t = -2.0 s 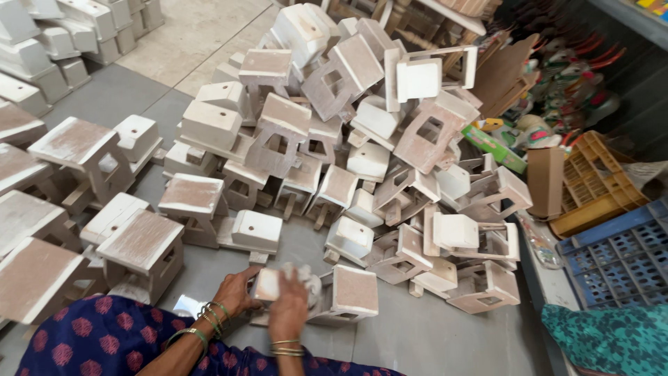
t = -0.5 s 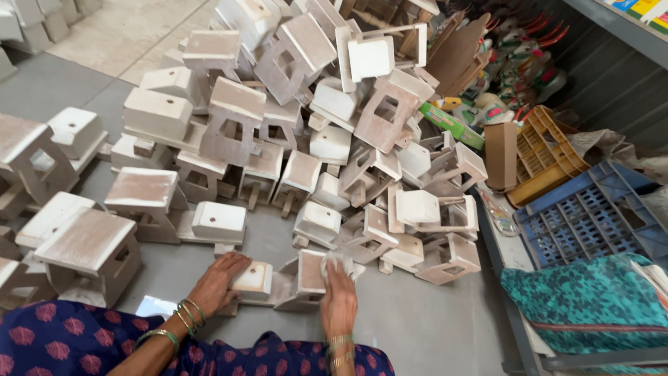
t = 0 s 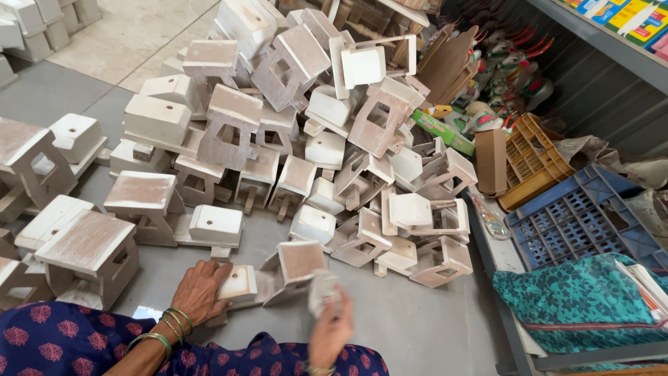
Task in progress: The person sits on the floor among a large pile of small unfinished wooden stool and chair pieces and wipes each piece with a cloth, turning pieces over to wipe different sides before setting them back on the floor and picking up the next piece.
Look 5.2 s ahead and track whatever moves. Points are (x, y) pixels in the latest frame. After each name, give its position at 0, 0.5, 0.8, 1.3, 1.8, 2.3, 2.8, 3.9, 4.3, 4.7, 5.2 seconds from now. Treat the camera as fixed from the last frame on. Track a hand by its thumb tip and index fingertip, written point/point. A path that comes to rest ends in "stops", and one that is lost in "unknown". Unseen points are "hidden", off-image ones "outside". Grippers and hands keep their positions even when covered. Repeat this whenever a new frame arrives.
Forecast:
crumpled grey wiping cloth: (324, 291) (271, 294) (299, 283) (320, 272) (302, 289) (287, 294) (288, 300) (243, 279) (238, 278) (242, 273) (247, 283)
left hand: (229, 305)/(231, 263) (229, 307)/(231, 263) (230, 309)/(231, 265) (230, 312)/(232, 266) (230, 314)/(231, 268) (232, 312)/(233, 266) (229, 312)/(232, 268) (210, 316)/(215, 276) (239, 314)/(241, 288) (249, 270)/(221, 256) (274, 288)/(258, 263)
right hand: (329, 302)/(332, 289) (276, 289)/(284, 281) (295, 276)/(308, 271) (323, 272)/(334, 266) (302, 282)/(313, 272) (293, 286)/(303, 273) (301, 291)/(305, 278) (230, 294)/(221, 272) (237, 307)/(218, 280) (238, 300)/(223, 272) (239, 299)/(220, 282)

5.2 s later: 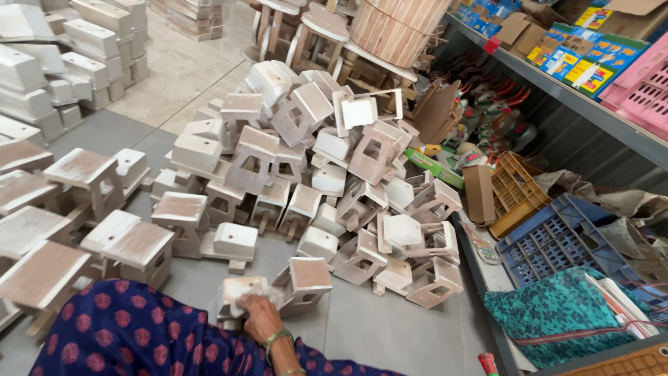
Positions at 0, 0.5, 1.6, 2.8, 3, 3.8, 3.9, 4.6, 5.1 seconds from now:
wooden toy vehicle body with brown cabin and white hood: (280, 289) (270, 297) (272, 309) (274, 293) (278, 310) (289, 313) (284, 310) (266, 306) (265, 305)
crumpled grey wiping cloth: (257, 298) (335, 276) (345, 317) (305, 329) (312, 318) (330, 321) (332, 322) (334, 295) (286, 304)
left hand: (282, 294)/(269, 274) (309, 308)/(310, 260) (292, 341)/(322, 301) (277, 342)/(288, 288) (251, 357)/(285, 305) (294, 359)/(282, 302) (282, 344)/(280, 291) (264, 288)/(249, 273) (260, 291)/(254, 252)
right hand: (250, 312)/(233, 296) (343, 269)/(345, 256) (352, 310)/(350, 300) (307, 321)/(302, 312) (322, 316)/(319, 303) (340, 318)/(340, 307) (342, 317)/(343, 306) (336, 291)/(345, 286) (290, 307)/(291, 292)

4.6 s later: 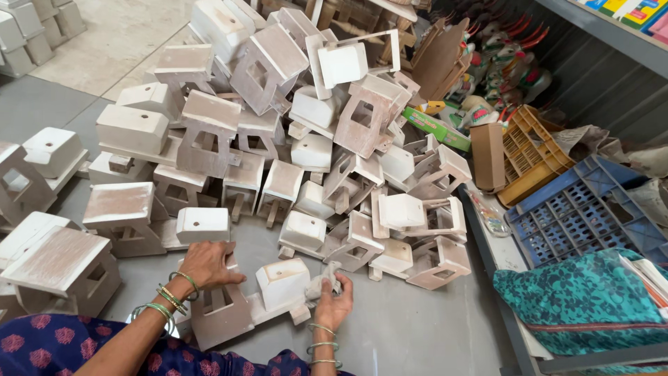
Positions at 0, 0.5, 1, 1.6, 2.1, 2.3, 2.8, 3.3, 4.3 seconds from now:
wooden toy vehicle body with brown cabin and white hood: (248, 298) (247, 297) (249, 298) (250, 298) (251, 298) (252, 299) (254, 299) (282, 286) (282, 287)
crumpled grey wiping cloth: (325, 281) (269, 298) (262, 320) (277, 314) (286, 263) (267, 282) (245, 265) (302, 297) (234, 271)
left hand: (243, 281)/(226, 264) (239, 285)/(231, 239) (241, 278)/(225, 241) (243, 284)/(228, 244) (245, 292)/(230, 250) (246, 294)/(231, 250) (242, 306)/(230, 254) (275, 306)/(266, 252) (201, 268)/(244, 285)
right hand: (327, 277)/(337, 271) (274, 300)/(275, 284) (264, 316)/(270, 300) (288, 302)/(288, 287) (284, 277)/(275, 269) (280, 278)/(271, 268) (255, 276)/(246, 260) (303, 299)/(312, 290) (235, 299)/(225, 278)

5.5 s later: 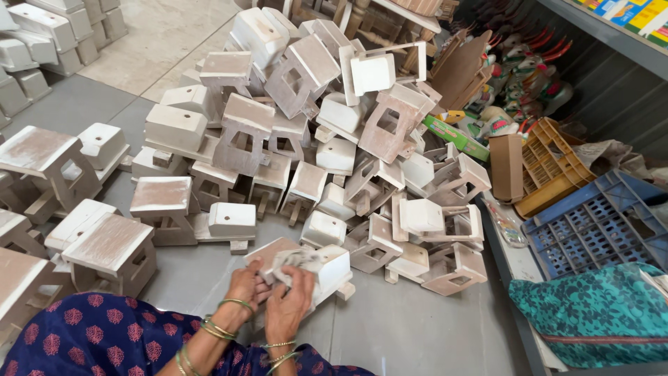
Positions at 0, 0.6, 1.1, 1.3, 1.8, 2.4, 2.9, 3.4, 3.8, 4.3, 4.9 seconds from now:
crumpled grey wiping cloth: (293, 264) (297, 264) (255, 277) (256, 315) (278, 311) (315, 277) (342, 294) (299, 299) (289, 316) (288, 319) (290, 323)
left hand: (262, 251)/(269, 266) (252, 255)/(257, 264) (240, 250)/(248, 252) (238, 251)/(246, 254) (241, 258)/(249, 258) (251, 282)/(244, 274) (252, 285)/(245, 274) (261, 289)/(258, 266) (293, 294)/(278, 245) (289, 297)/(283, 248) (289, 300)/(284, 247)
right hand: (285, 289)/(287, 272) (295, 283)/(294, 271) (263, 290)/(262, 281) (271, 326)/(262, 318) (287, 317)/(286, 305) (310, 285)/(314, 277) (331, 293)/(337, 285) (304, 293)/(303, 271) (293, 292)/(295, 288) (286, 292)/(284, 281) (288, 299)/(285, 285)

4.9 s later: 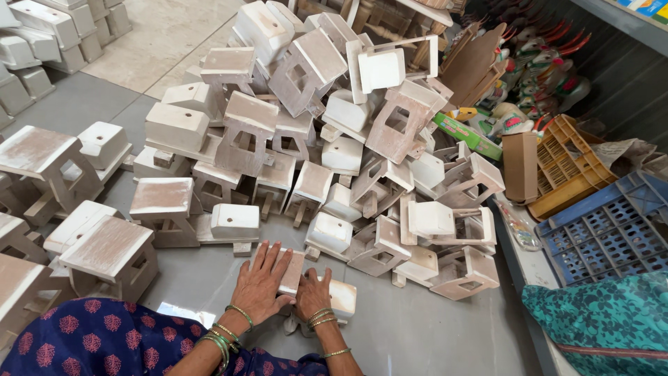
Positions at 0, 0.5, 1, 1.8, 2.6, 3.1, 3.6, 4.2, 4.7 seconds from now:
crumpled grey wiping cloth: (295, 325) (298, 323) (295, 323) (297, 323) (293, 323) (292, 325) (290, 319) (281, 331) (328, 284)
left hand: (294, 303)/(289, 249) (292, 302)/(287, 250) (293, 301)/(286, 250) (293, 300)/(287, 250) (293, 301)/(287, 249) (296, 301)/(288, 248) (291, 300)/(286, 248) (270, 285)/(258, 261) (266, 287)/(261, 271)
right hand: (293, 301)/(290, 287) (288, 302)/(288, 286) (293, 290)/(300, 280) (289, 301)/(292, 283) (295, 290)/(306, 273) (292, 304)/(291, 279) (283, 344)/(284, 347) (289, 334)/(287, 334) (321, 286)/(344, 272)

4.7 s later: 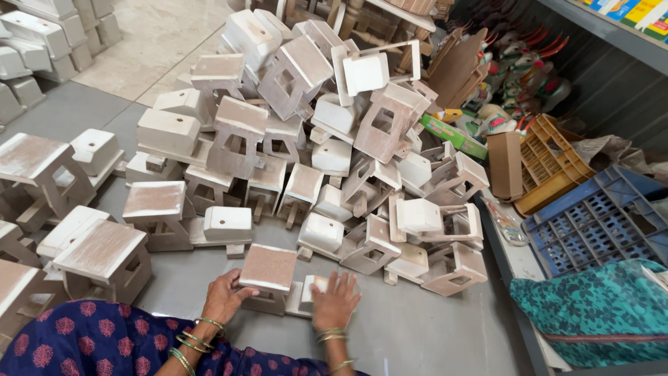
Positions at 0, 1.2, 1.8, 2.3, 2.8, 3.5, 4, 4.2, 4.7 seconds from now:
wooden toy vehicle body with brown cabin and white hood: (287, 287) (293, 288) (294, 287) (291, 289) (295, 299) (291, 308) (294, 311) stops
crumpled grey wiping cloth: (322, 285) (240, 260) (256, 291) (301, 302) (340, 311) (310, 295) (314, 296) (312, 272) (310, 276)
left hand: (260, 289)/(255, 273) (250, 285)/(246, 278) (254, 290)/(257, 278) (261, 289)/(258, 279) (273, 270)/(275, 275) (245, 338)/(252, 321) (249, 339)/(251, 324) (248, 342)/(249, 323) (248, 342)/(245, 327)
right hand: (315, 287)/(338, 273) (232, 280)/(240, 251) (261, 300)/(256, 283) (294, 307)/(291, 289) (351, 311)/(355, 301) (313, 305)/(312, 287) (327, 313)/(325, 296) (277, 283)/(288, 260) (286, 280)/(284, 254)

